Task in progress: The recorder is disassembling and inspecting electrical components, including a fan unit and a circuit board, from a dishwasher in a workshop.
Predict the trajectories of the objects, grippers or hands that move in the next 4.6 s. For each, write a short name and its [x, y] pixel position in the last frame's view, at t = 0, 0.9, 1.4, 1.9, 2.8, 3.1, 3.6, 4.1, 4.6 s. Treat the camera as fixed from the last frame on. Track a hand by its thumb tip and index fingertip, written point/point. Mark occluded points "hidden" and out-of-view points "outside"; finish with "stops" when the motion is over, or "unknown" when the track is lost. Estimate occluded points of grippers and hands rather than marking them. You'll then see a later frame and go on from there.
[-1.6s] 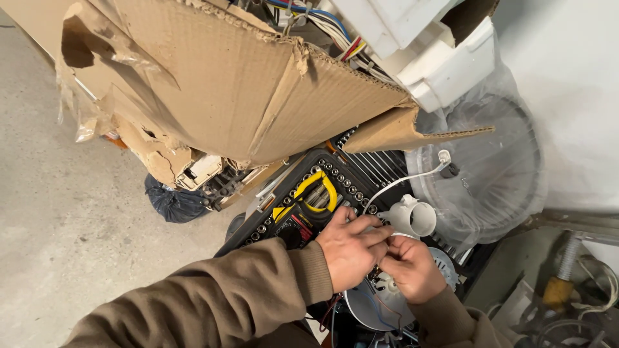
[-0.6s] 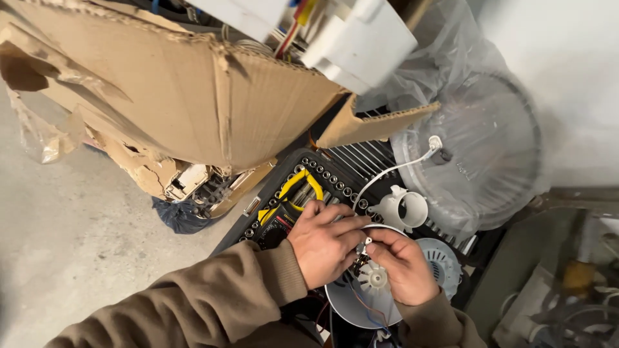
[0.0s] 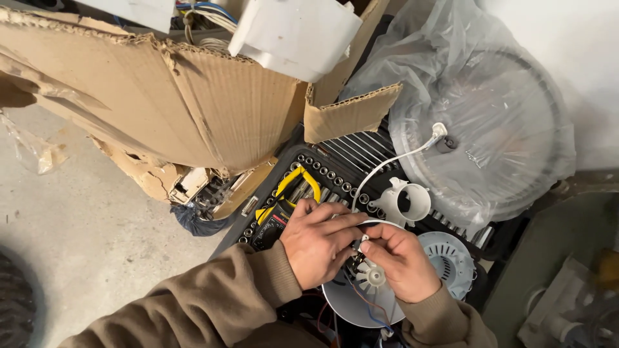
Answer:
white round fan housing with motor and wires: [367, 278] [365, 276] [367, 274] [366, 273] [366, 275] [366, 273] [353, 264] [345, 268] [349, 271]
left hand: [349, 254]/[360, 233] [348, 251]/[358, 232] [346, 251]/[357, 226] [348, 253]/[357, 231] [346, 253]/[355, 234] [335, 266]/[339, 228] [312, 279]/[310, 225] [298, 282]/[307, 225] [327, 250]/[333, 236]
right hand: [364, 246]/[360, 240] [364, 244]/[358, 236] [365, 241]/[358, 232] [365, 242]/[356, 231] [367, 242]/[357, 232] [370, 241]/[358, 230] [377, 242]/[364, 226] [370, 259]/[369, 238] [370, 256]/[365, 233]

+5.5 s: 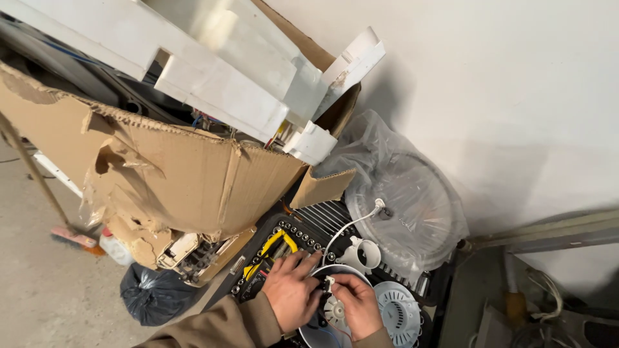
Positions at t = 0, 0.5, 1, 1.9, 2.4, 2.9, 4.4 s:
white round fan housing with motor and wires: [335, 307] [333, 309] [346, 302] [339, 323] [339, 322] [343, 322] [355, 312]
left hand: [316, 295]/[313, 288] [321, 295]/[318, 288] [317, 290]/[316, 281] [306, 311]/[314, 297] [320, 311]/[332, 295] [329, 304]/[333, 294] [342, 295]/[344, 287]
right hand: [333, 288]/[330, 282] [330, 290]/[328, 285] [350, 281]/[344, 277] [373, 332]/[371, 312] [361, 328]/[350, 315] [364, 326]/[353, 313] [374, 304]/[367, 286]

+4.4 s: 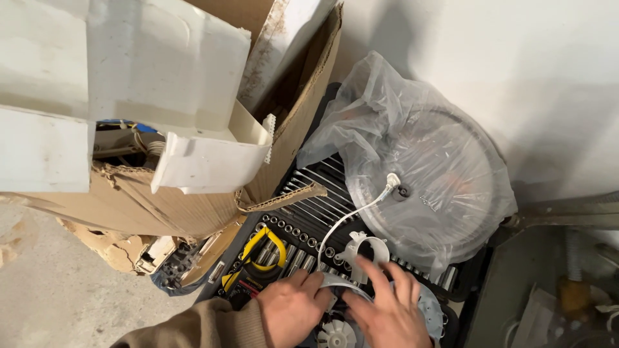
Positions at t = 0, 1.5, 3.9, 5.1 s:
left hand: [313, 308]/[317, 296] [309, 334]/[319, 309] [253, 323]/[265, 280] [305, 306]/[311, 288]
right hand: [355, 315]/[346, 293] [352, 313]/[345, 299] [377, 343]/[384, 337] [380, 332]/[378, 320]

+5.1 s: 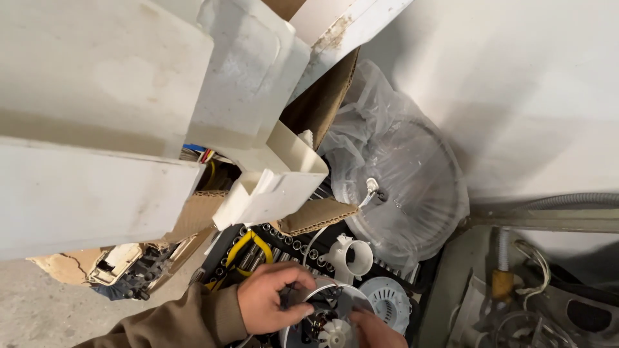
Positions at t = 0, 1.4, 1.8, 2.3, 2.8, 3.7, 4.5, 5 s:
white round fan housing with motor and wires: [329, 323] [327, 325] [325, 338] [327, 346] [314, 342] [304, 332] [310, 321] [313, 317]
left hand: [306, 308]/[311, 291] [294, 335]/[311, 293] [293, 346]/[315, 302] outside/[322, 321] outside/[312, 335] outside/[317, 323] outside/[302, 309] outside/[307, 327]
right hand: [357, 323]/[354, 312] [365, 294]/[331, 305] [359, 298]/[329, 308] [363, 311]/[337, 303] [329, 312]/[327, 296] [311, 313]/[315, 291] [327, 319]/[324, 294] [329, 321]/[325, 293]

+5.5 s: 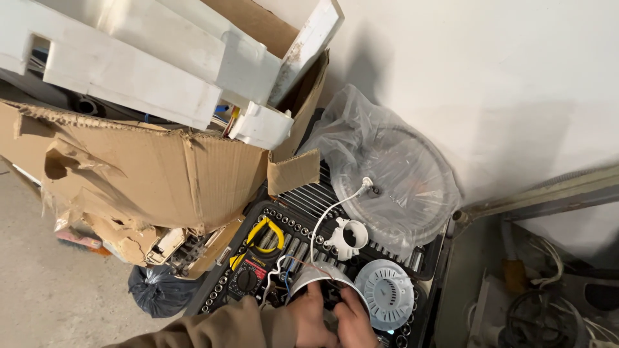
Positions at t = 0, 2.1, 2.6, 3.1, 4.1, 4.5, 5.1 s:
white round fan housing with motor and wires: [326, 307] [320, 303] [321, 300] [323, 305] [324, 297] [327, 293] [323, 298]
right hand: [338, 307]/[330, 282] [327, 302]/[327, 282] [327, 295]/[319, 277] [338, 309]/[331, 283] [367, 299]/[366, 287] [358, 273]/[339, 253] [353, 280]/[339, 262]

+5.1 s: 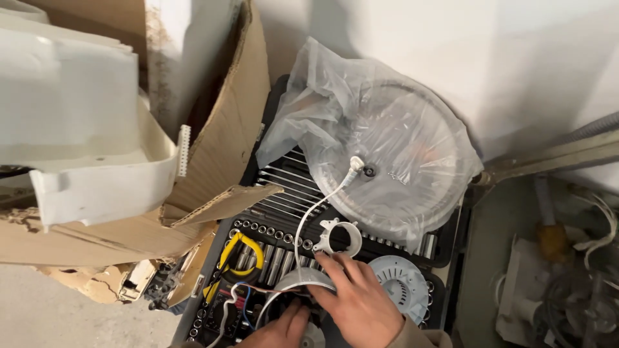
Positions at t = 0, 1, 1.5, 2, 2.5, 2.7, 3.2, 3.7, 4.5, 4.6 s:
white round fan housing with motor and wires: [304, 315] [326, 307] [325, 310] [332, 312] [326, 322] [318, 326] [308, 323] [316, 320] [318, 327] [318, 329]
left hand: [294, 333]/[302, 305] [298, 328]/[312, 302] [314, 316]/[320, 296] [317, 319]/[321, 304] outside/[321, 323] outside/[316, 328] [287, 340]/[299, 323] [296, 336]/[298, 319] [293, 347]/[294, 331] [292, 347]/[293, 333]
right hand: [329, 306]/[309, 283] [349, 321]/[340, 301] [341, 324]/[343, 304] [361, 327]/[358, 312] outside/[350, 299] [318, 344]/[352, 297] [304, 339]/[333, 288] [306, 341]/[331, 299] [333, 319]/[331, 307] [335, 317]/[331, 308]

